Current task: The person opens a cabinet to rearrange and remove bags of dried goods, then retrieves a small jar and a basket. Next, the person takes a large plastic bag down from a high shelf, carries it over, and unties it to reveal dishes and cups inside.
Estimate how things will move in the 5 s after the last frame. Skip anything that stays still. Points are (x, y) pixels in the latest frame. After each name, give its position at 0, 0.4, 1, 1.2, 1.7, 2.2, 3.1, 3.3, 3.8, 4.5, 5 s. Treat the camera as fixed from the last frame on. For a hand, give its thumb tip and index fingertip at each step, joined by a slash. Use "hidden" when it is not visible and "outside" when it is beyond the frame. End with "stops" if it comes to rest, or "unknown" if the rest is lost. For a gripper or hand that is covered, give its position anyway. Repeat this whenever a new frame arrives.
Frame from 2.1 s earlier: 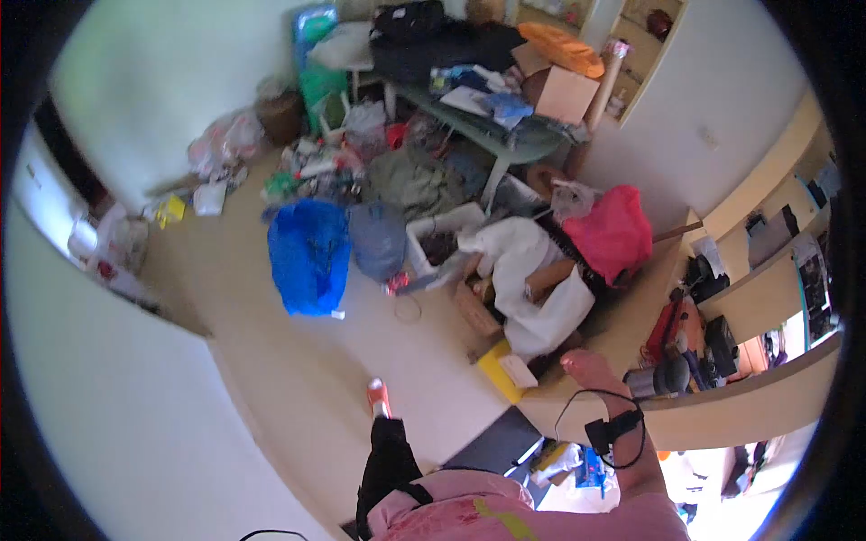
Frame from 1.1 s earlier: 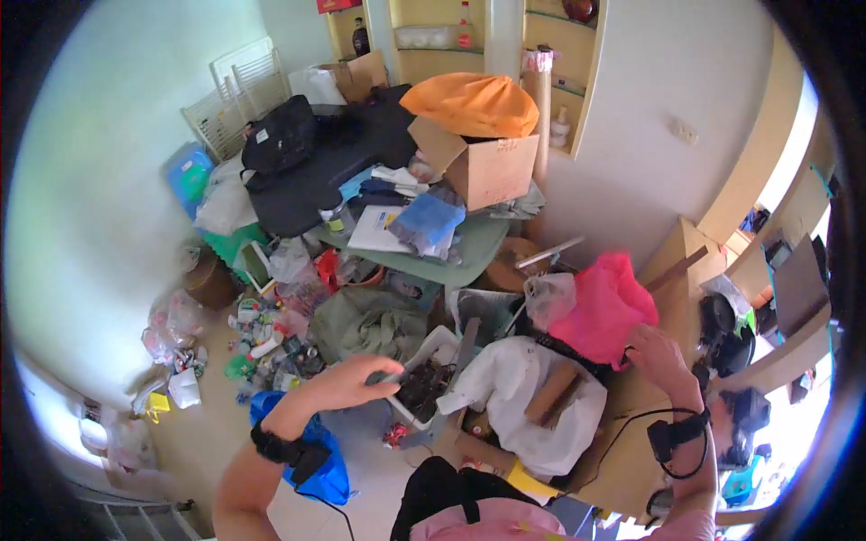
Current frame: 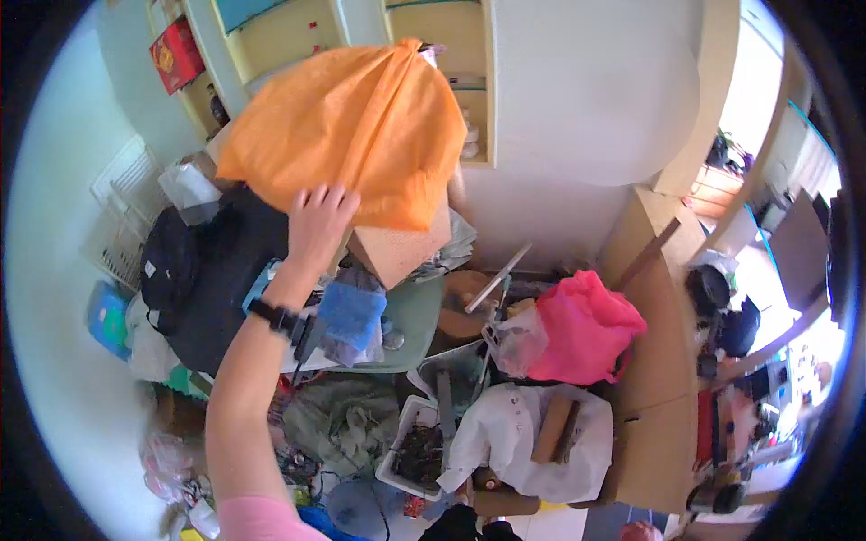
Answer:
orange knotted cloth bag: (349, 135) (629, 537) hidden hidden hidden hidden hidden outside (737, 517) hidden hidden
left hand: (345, 214)/(352, 197) outside unknown
right hand: (627, 529)/(628, 520) outside unknown

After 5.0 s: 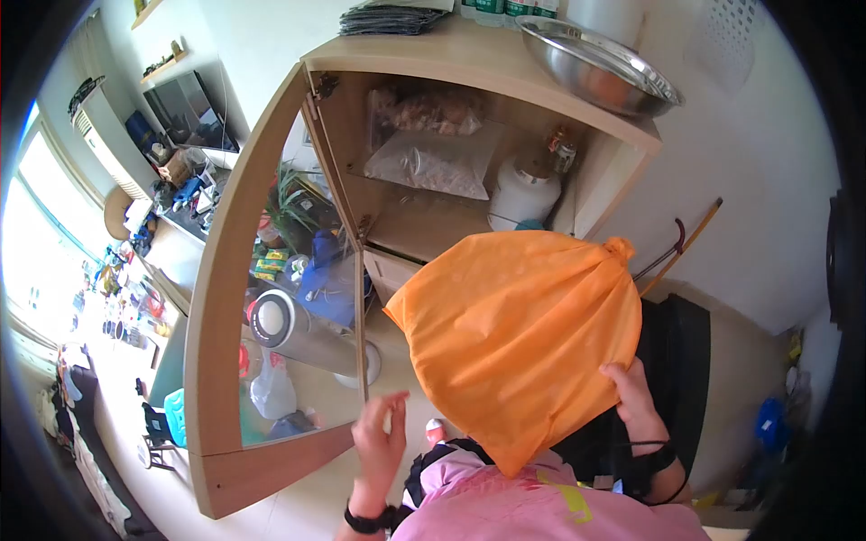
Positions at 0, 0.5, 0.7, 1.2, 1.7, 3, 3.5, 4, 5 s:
orange knotted cloth bag: (521, 341) (514, 300) (508, 272) (479, 227) (503, 177) (546, 201) (544, 201) (542, 202) (508, 173)
frosted, partly filled zip bag: (430, 162) (435, 168) (435, 159) (423, 120) (433, 142) (457, 181) (457, 181) (457, 181) (468, 172)
clear bag of dried mushrooms: (433, 112) (433, 112) (433, 112) hidden hidden hidden (409, 126) (409, 124) (456, 124)
left hand: (399, 402)/(401, 394) (415, 146)/(420, 162) (420, 125)/(426, 150) (388, 67)/(398, 66) (397, 94)/(426, 102) (422, 104)/(400, 90) (409, 99)/(415, 113) (401, 86)/(403, 89) (422, 83)/(418, 78)
right hand: (601, 365)/(600, 345) (581, 324)/(579, 304) (569, 303)/(568, 285) (550, 246)/(548, 241) (496, 179)/(504, 185) (533, 210)/(535, 212) (529, 216)/(531, 214) (523, 216)/(530, 216) (512, 172)/(513, 161)

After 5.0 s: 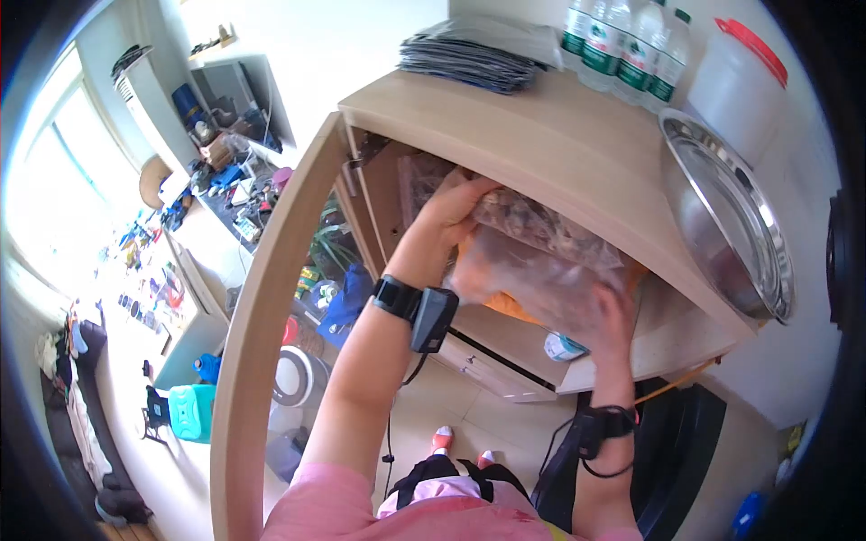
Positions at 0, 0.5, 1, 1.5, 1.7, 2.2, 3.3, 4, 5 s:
frosted, partly filled zip bag: (534, 287) (623, 446) (598, 512) outside outside (559, 531) (588, 517) outside (572, 525)
clear bag of dried mushrooms: (534, 226) (543, 251) stops
left hand: (506, 177)/(500, 157) (512, 224)/(502, 180) outside outside outside outside/(517, 513) outside/(576, 539) (611, 539)/outside (590, 491)/(623, 490)
right hand: (584, 298)/(590, 283) (662, 453)/(657, 430) (644, 503)/(633, 487) (630, 537)/(622, 527) outside/(623, 539) (624, 538)/(637, 510) outside (632, 533)/outside (623, 531)/(655, 500)

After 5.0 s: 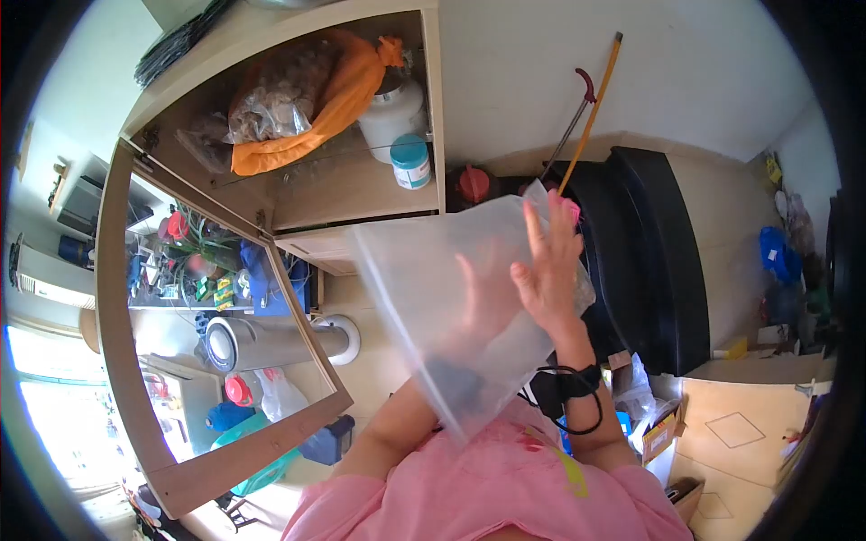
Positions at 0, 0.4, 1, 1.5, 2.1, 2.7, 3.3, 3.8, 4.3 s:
frosted, partly filled zip bag: (467, 298) (502, 289) (510, 370) (545, 269) (513, 321) (523, 386) (524, 408) (495, 402) (491, 391)
left hand: (461, 252)/(514, 235) (480, 257)/(529, 249) (495, 355)/(505, 356) (472, 281)/(483, 279) (449, 343)/(452, 351) (531, 385)/(536, 354) (540, 408)/(534, 371) (470, 351)/(464, 354) (473, 342)/(457, 336)
right hand: (510, 262)/(526, 208) (503, 272)/(514, 238) (556, 352)/(559, 309) (629, 296)/(631, 250) (578, 327)/(574, 337) (567, 390)/(573, 383) (510, 359)/(515, 369) (495, 368)/(502, 360) (484, 352)/(485, 350)

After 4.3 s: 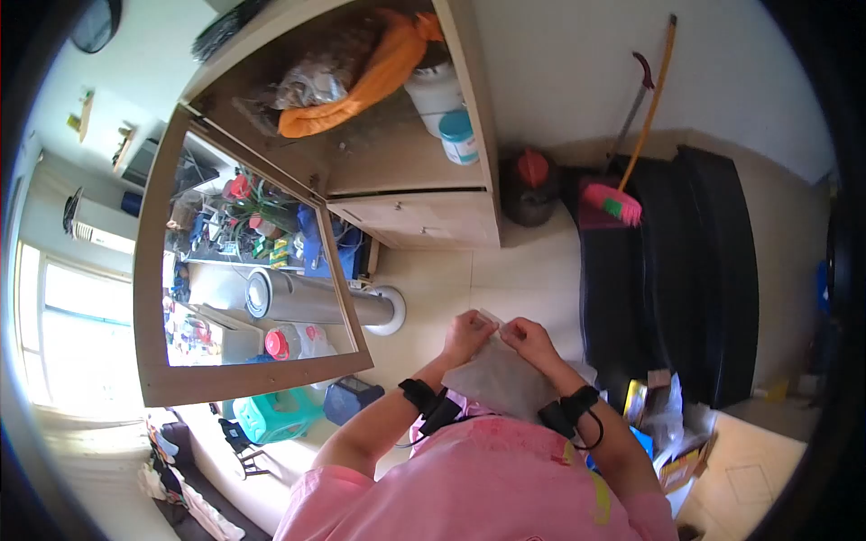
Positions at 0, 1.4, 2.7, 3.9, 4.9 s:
frosted, partly filled zip bag: (501, 376) (496, 381) (507, 386) (498, 379) (475, 345)
left hand: (491, 320)/(476, 311) (500, 330)/(496, 326) (505, 340)/(504, 336) (455, 343)/(444, 343) (451, 324)/(467, 324)
right hand: (501, 333)/(504, 331) (501, 339)/(507, 335) (518, 345)/(524, 340) (544, 354)/(553, 352) (530, 330)/(528, 325)

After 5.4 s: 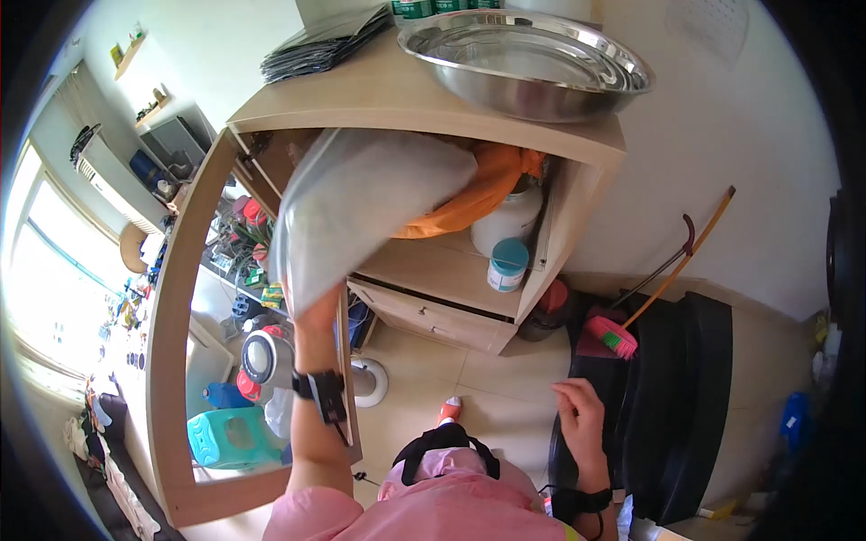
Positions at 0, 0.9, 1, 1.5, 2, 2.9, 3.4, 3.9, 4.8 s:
frosted, partly filled zip bag: (363, 200) hidden hidden hidden (363, 147) (363, 147) hidden hidden hidden
clear bag of dried mushrooms: (403, 179) (395, 179) (401, 176) (448, 208) (465, 224) (478, 249) (421, 188) (424, 168) (425, 167)
left hand: (296, 247)/(306, 220) (345, 137)/(359, 135) (342, 135)/(356, 133) (348, 138)/(370, 138) (432, 255)/(436, 236) (439, 296)/(435, 293) (388, 148)/(394, 154) (371, 148)/(384, 131) (520, 227)/(525, 209)
right hand: (564, 391)/(559, 384) (429, 153)/(444, 147) (441, 150)/(455, 146) (493, 210)/(501, 200) (505, 286)/(521, 256) (522, 319)/(523, 298) (511, 288)/(512, 267) (517, 346)/(519, 327) (515, 360)/(518, 346)

